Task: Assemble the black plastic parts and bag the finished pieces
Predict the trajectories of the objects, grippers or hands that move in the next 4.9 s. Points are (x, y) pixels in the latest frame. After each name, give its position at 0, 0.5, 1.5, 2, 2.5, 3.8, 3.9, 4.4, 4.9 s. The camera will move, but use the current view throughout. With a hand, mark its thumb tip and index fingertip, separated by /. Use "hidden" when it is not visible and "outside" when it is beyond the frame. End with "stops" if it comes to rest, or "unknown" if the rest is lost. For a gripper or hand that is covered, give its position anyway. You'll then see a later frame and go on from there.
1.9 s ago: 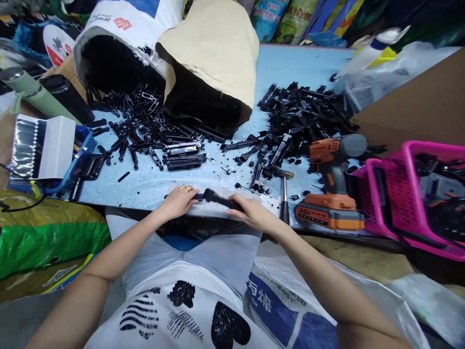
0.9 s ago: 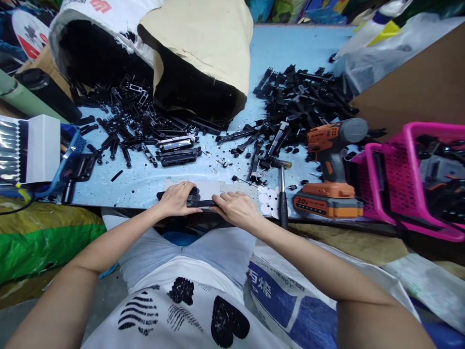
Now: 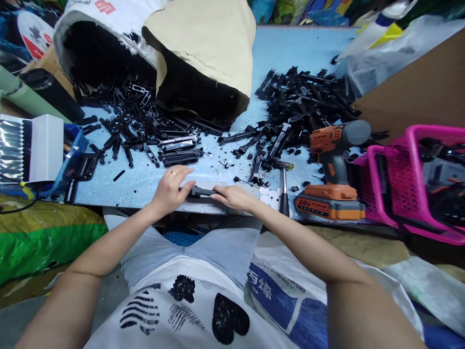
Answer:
small hammer with black grip: (284, 192) (282, 188) (249, 202) (282, 208) stops
black plastic channel housing: (183, 191) (182, 192) (182, 192) (183, 196) (186, 198) (193, 192) (194, 192) (194, 191) (188, 189)
long black plastic lever arm: (207, 193) (213, 195) (213, 196) (205, 206) (212, 203) (210, 198) (211, 198) (216, 198) (223, 233)
short black plastic link: hidden (168, 185) (168, 185) hidden hidden (177, 203) (177, 202) (177, 201) (172, 197)
left hand: (194, 180)/(195, 170) (234, 225)/(229, 198) (225, 216)/(230, 199) (182, 207)/(176, 200) (203, 210)/(201, 193) (182, 203)/(176, 209) (181, 202)/(176, 208) (183, 202)/(175, 205) (166, 196)/(171, 188)
right hand: (212, 197)/(216, 196) (270, 179)/(274, 174) (245, 200)/(245, 212) (212, 208)/(213, 196) (218, 207)/(227, 201) (209, 186)/(211, 190) (209, 188)/(209, 190) (211, 199)/(207, 189) (176, 196)/(173, 188)

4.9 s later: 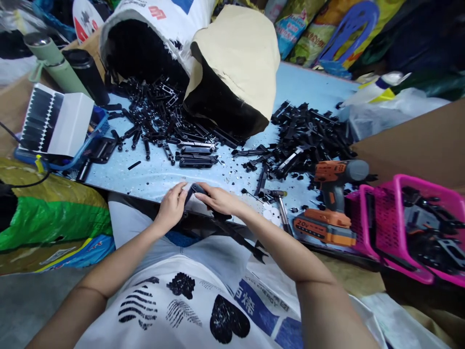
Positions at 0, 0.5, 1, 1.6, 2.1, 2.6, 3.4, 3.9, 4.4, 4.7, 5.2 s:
black plastic channel housing: (200, 191) (196, 223) (198, 229) (206, 224) (206, 199) (215, 191) (207, 195) (209, 193) (213, 198) (213, 200) (214, 211)
long black plastic lever arm: (236, 237) hidden hidden (219, 256) (235, 246) (234, 216) (229, 215) (233, 216) (236, 217) (236, 219) (237, 221)
short black plastic link: (189, 195) (187, 227) (189, 232) (194, 226) (196, 201) (196, 188) (195, 193) (196, 195) hidden hidden hidden
left hand: (186, 192)/(190, 186) (188, 204)/(190, 229) (194, 211)/(191, 234) (205, 203)/(197, 229) (197, 186)/(201, 208) (198, 195)/(194, 191) (196, 198)/(191, 198) (198, 181)/(198, 184) (229, 194)/(231, 183) (228, 202)/(231, 194) (223, 207)/(212, 204)
right hand: (196, 195)/(191, 186) (200, 233)/(200, 205) (205, 244)/(207, 214) (210, 235)/(212, 206) (207, 203)/(202, 188) (249, 171)/(249, 167) (203, 182)/(200, 182) (198, 203)/(202, 198) (200, 206)/(203, 207) (212, 214)/(215, 210) (234, 227)/(246, 224)

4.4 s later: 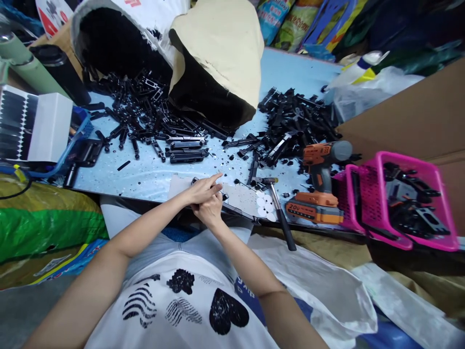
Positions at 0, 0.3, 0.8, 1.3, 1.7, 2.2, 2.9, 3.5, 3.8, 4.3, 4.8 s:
black plastic channel housing: (206, 191) (206, 193) (208, 203) (203, 202) (199, 200) (220, 265) (188, 183) (175, 169) stops
long black plastic lever arm: (230, 207) (230, 209) (231, 211) (234, 204) (223, 204) (244, 270) hidden hidden hidden hidden hidden
black plastic channel housing: hidden hidden hidden hidden hidden hidden hidden hidden (177, 132) (205, 175) (197, 194)
short black plastic link: hidden hidden hidden hidden hidden hidden hidden hidden hidden (174, 180) (184, 191)
left hand: (220, 185)/(223, 174) (220, 193)/(223, 185) (216, 199)/(206, 197) (206, 191)/(193, 193) (201, 195)/(188, 198) (201, 279)/(217, 242) (191, 188)/(186, 166) (162, 146)/(156, 144) (153, 143)/(150, 141) (171, 184)/(171, 179) (187, 192)/(186, 184)
right hand: (194, 199)/(198, 200) (207, 206)/(209, 203) (228, 216)/(240, 213) (208, 209)/(213, 192) (219, 213)/(231, 203) (208, 226)/(189, 218) (179, 151)/(182, 142) (181, 131)/(181, 131) (184, 130)/(187, 133) (202, 184)/(201, 171) (197, 185)/(193, 174)

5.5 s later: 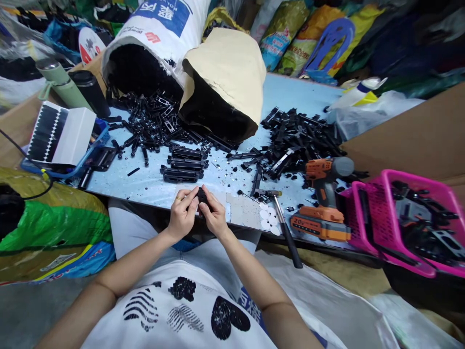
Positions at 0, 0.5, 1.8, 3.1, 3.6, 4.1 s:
black plastic channel housing: (201, 198) (196, 206) (190, 203) (194, 198) stops
short black plastic link: (193, 201) (182, 202) hidden (183, 208) stops
left hand: (196, 199)/(201, 187) (192, 204)/(195, 189) (210, 221)/(207, 200) (186, 147)/(185, 144) (207, 141)/(204, 139) (176, 192)/(176, 188)
right hand: (201, 203)/(201, 185) (230, 164)/(230, 162) (217, 216)/(222, 212) (218, 211)/(220, 207) (242, 176)/(242, 174) (217, 193)/(213, 193)

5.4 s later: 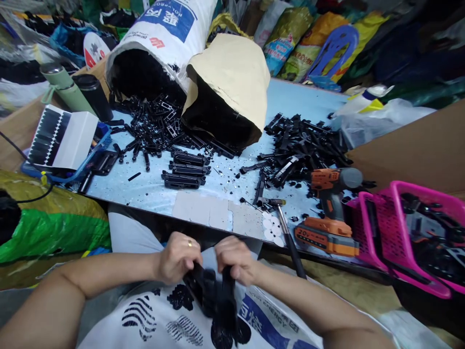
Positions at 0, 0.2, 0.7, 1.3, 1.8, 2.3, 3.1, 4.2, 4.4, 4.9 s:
black plastic channel housing: (205, 286) (213, 278) (189, 193) (183, 189) stops
long black plastic lever arm: (228, 296) (234, 285) hidden hidden hidden hidden hidden hidden hidden hidden
black plastic channel housing: hidden hidden hidden (220, 172) (212, 209) (200, 195) (200, 201) (197, 207) stops
long black plastic lever arm: hidden hidden hidden hidden hidden hidden hidden (255, 172) (242, 192) (216, 190)
left hand: (188, 268)/(199, 272) (191, 286)/(214, 253) (195, 197)/(199, 182) (153, 144)/(152, 141) (180, 192)/(183, 185) (193, 203)/(196, 190) (192, 197)/(198, 184) (189, 205)/(198, 200) (195, 208)/(199, 200) (201, 209)/(204, 200)
right hand: (235, 278)/(221, 276) (200, 232)/(194, 216) (222, 149)/(222, 141) (222, 172)/(221, 163) (213, 216)/(211, 204) (204, 203)/(199, 187) (197, 203)/(201, 185) (255, 173)/(252, 161) (242, 203)/(237, 184) (225, 200)/(228, 194)

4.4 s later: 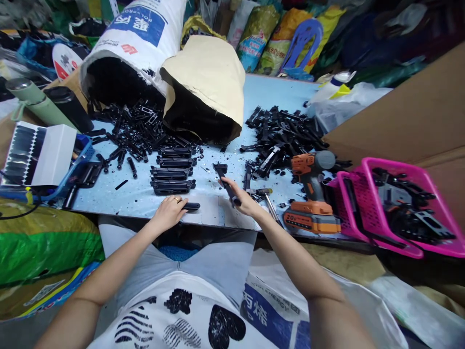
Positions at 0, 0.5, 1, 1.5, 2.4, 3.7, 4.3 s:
small hammer with black grip: (272, 208) (272, 208) (272, 208) (272, 208) (272, 208) (284, 210) (270, 198)
long black plastic lever arm: (227, 186) (204, 187) (208, 206) (207, 215) (207, 210) (214, 207) (212, 205)
left hand: (185, 208)/(188, 200) (191, 208)/(194, 199) (191, 208)/(194, 201) (202, 226)/(198, 203) (202, 219)/(199, 199) (229, 232)/(234, 209) (193, 203)/(190, 196)
right hand: (229, 197)/(222, 179) (213, 196)/(216, 190) (208, 210)/(208, 203) (208, 219)/(213, 215) (210, 214)/(216, 210) (267, 220)/(250, 222) (254, 203)/(260, 196)

